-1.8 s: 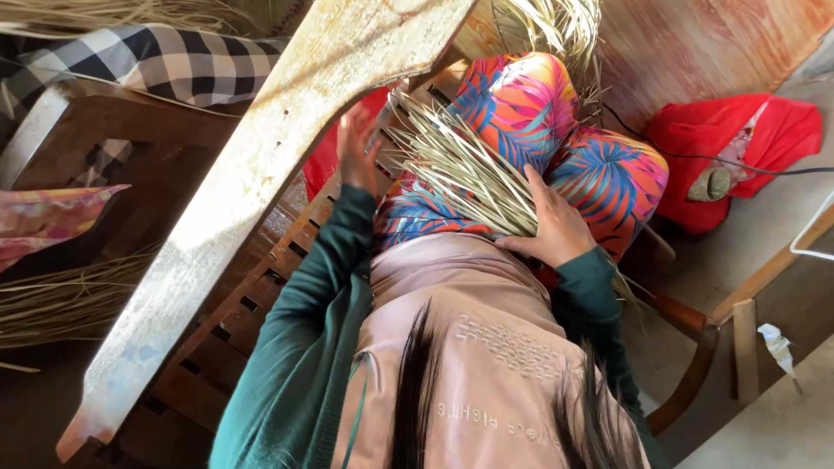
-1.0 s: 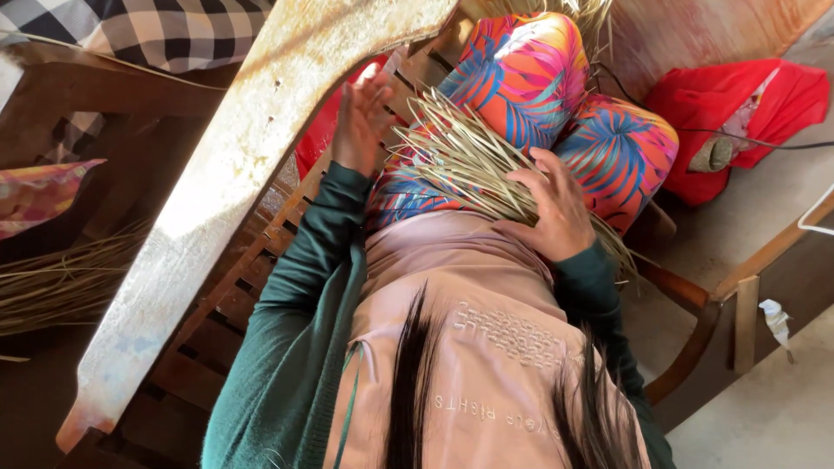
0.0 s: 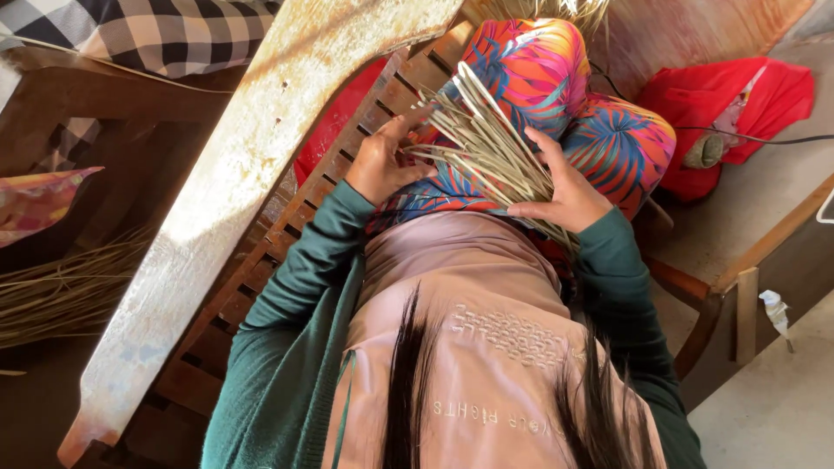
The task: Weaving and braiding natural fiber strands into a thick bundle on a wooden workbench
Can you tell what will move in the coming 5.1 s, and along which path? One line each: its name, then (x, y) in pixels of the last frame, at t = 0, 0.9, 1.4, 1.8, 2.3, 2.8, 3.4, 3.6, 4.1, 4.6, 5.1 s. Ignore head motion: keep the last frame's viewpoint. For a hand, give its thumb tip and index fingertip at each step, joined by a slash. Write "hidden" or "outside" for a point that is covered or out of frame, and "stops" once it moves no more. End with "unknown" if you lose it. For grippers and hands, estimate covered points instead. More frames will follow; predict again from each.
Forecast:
bundle of short dried fiber strips: (511, 169) (504, 163) (509, 170) (519, 174) (535, 189) (528, 190) (527, 183) (522, 168) (488, 159) (487, 155) (480, 159)
left hand: (440, 175)/(432, 112) (433, 138)/(412, 114) (406, 83)/(420, 60) (436, 109)/(464, 132) (461, 209)/(555, 139) (531, 178)/(563, 164) (449, 182)/(517, 116) (517, 244)/(537, 204) (383, 128)/(388, 114) (415, 144)/(395, 122) (419, 159)/(401, 129)
right hand: (509, 211)/(527, 131) (481, 170)/(477, 130) (526, 230)/(541, 162) (521, 210)/(533, 170) (534, 216)/(547, 185) (523, 204)/(540, 194) (574, 273)/(611, 211) (568, 232)/(579, 188) (515, 182)/(510, 161) (513, 181)/(513, 151) (483, 194)/(477, 170)

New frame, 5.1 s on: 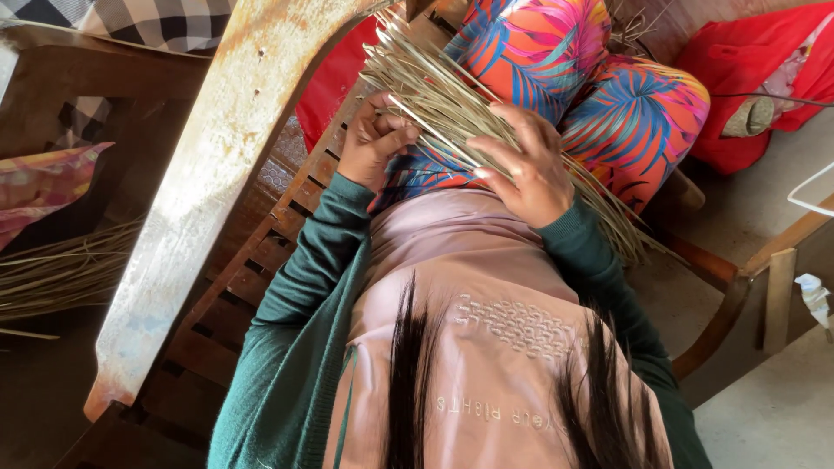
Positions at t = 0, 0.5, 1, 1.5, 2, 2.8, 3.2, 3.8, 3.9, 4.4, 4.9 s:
bundle of short dried fiber strips: (476, 130) (482, 125) (491, 133) (509, 151) (505, 145) (503, 155) (499, 154) (530, 176) (530, 176) (532, 180) (529, 171)
single long dried fiber strip: hidden hidden hidden hidden hidden (526, 115) (505, 111) (570, 141) (582, 154) hidden hidden
left hand: (414, 132)/(395, 100) (407, 112)/(396, 84) (430, 114)/(392, 68) (421, 101)/(416, 46) (349, 55)/(360, 25) (393, 49)/outside (479, 61)/(494, 61) (561, 142)/(564, 133) (562, 143)/(566, 131) (522, 203)/(547, 161) (519, 184)/(529, 108)
right hand: (477, 169)/(469, 143) (482, 180)/(476, 150) (507, 188)/(507, 160) (535, 215)/(562, 157) (557, 217)/(573, 168) (574, 173)/(563, 169) (516, 162)/(527, 142) (576, 155)/(580, 139) (609, 179)/(596, 171) (639, 262)/(651, 226) outside

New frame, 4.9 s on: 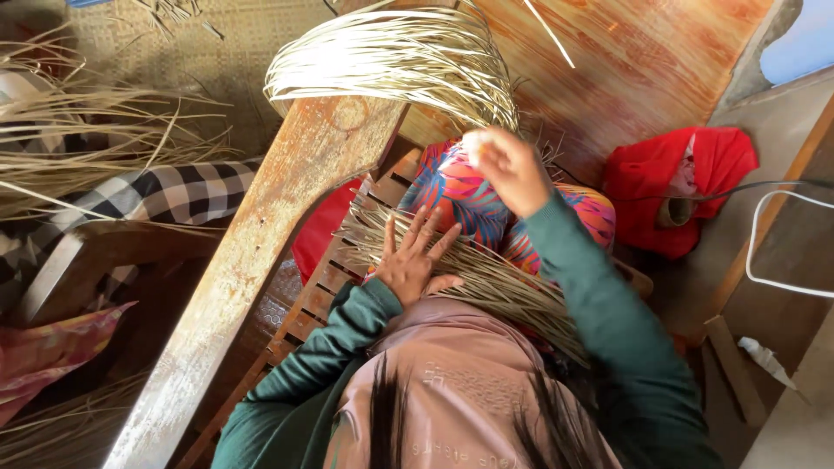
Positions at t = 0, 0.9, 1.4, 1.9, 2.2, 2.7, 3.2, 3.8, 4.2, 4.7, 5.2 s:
single long dried fiber strip: hidden (418, 139) (512, 207) (472, 172) (357, 137) (557, 199) (550, 218) (511, 204) (549, 184) (497, 300) (535, 179)
left hand: (462, 284)/(458, 227) (473, 173)/(485, 179) (455, 218)/(464, 227) (180, 185)/(169, 181) unknown
right hand: (471, 159)/(472, 131) (495, 182)/(492, 181) (603, 176)/(597, 177) (647, 190)/(642, 188) (659, 207)/(652, 202) (576, 221)/(572, 207) (519, 236)/(513, 231) (583, 186)/(577, 194) (642, 188)/(638, 184) (538, 211)/(525, 205) (603, 182)/(591, 184)

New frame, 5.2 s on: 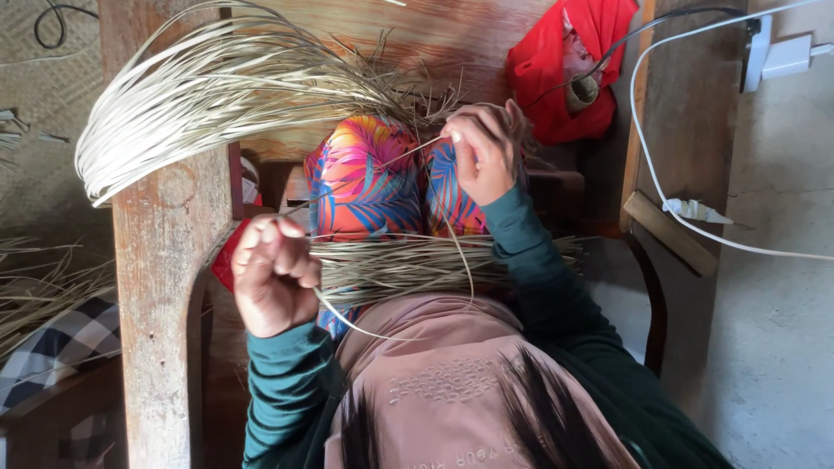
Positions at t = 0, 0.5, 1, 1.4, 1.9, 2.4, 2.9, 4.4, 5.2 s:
single long dried fiber strip: (378, 169) (386, 166) (415, 191) (403, 177) (456, 110) (467, 125) (417, 176) (393, 36) (515, 119)
left hand: (271, 230)/(294, 231) (312, 200)/(263, 158) (386, 214)/(400, 206) (323, 238)/(333, 236) (365, 209)/(371, 192) (383, 216)/(384, 218) (356, 229)/(356, 232) (299, 233)/(306, 231) (408, 229)/(399, 223)
right hand: (453, 133)/(445, 139) (464, 148)/(447, 144) (444, 171)/(426, 177) (491, 125)/(480, 128) (412, 199)/(400, 191) (395, 202)/(393, 199) (417, 202)/(414, 216) (487, 149)/(477, 148) (415, 193)/(405, 190)

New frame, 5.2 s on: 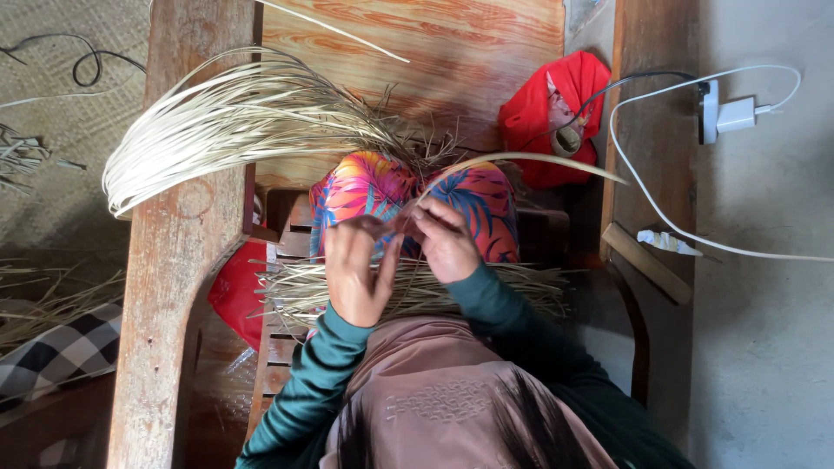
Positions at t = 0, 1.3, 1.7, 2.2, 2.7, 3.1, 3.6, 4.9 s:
single long dried fiber strip: (502, 156) (388, 202) (345, 225) (355, 200) (434, 175) (360, 161) (328, 158) (440, 128)
left hand: (406, 245)/(398, 240) (142, 333)/(95, 312) (443, 334)/(449, 292) (280, 232)/(257, 205) (324, 258)/(320, 247) (398, 206)/(406, 193) (332, 251)/(345, 258) (388, 259)/(397, 268)
right hand: (412, 221)/(404, 217) (387, 205)/(387, 205) (367, 189)/(354, 179) unknown

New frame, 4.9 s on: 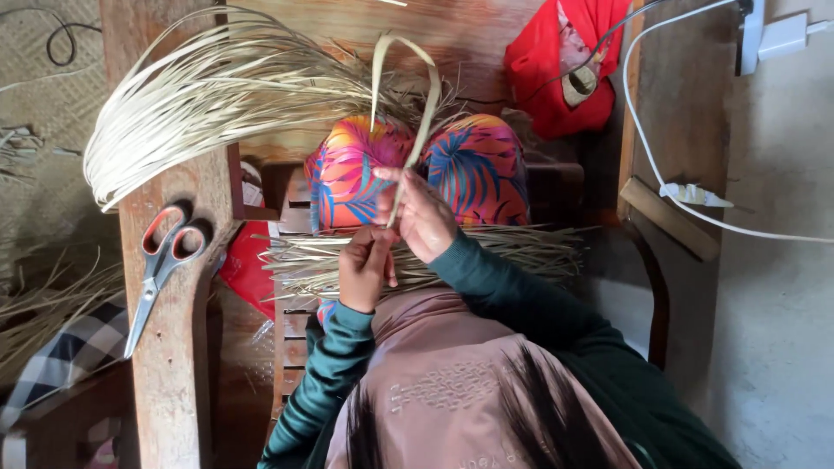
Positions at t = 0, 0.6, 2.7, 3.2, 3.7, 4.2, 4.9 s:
single long dried fiber strip: (430, 85) (420, 203) (334, 237) (345, 271) (416, 293) (438, 273) (433, 250)
left hand: (385, 235)/(395, 244) (300, 329)/(298, 320) unknown
right hand: (408, 169)/(380, 170) (516, 97)/(493, 102) (476, 111)/(454, 114) (535, 168)/(520, 172) (609, 285)/(597, 282) (633, 270)/(628, 273) (577, 260)/(566, 287)

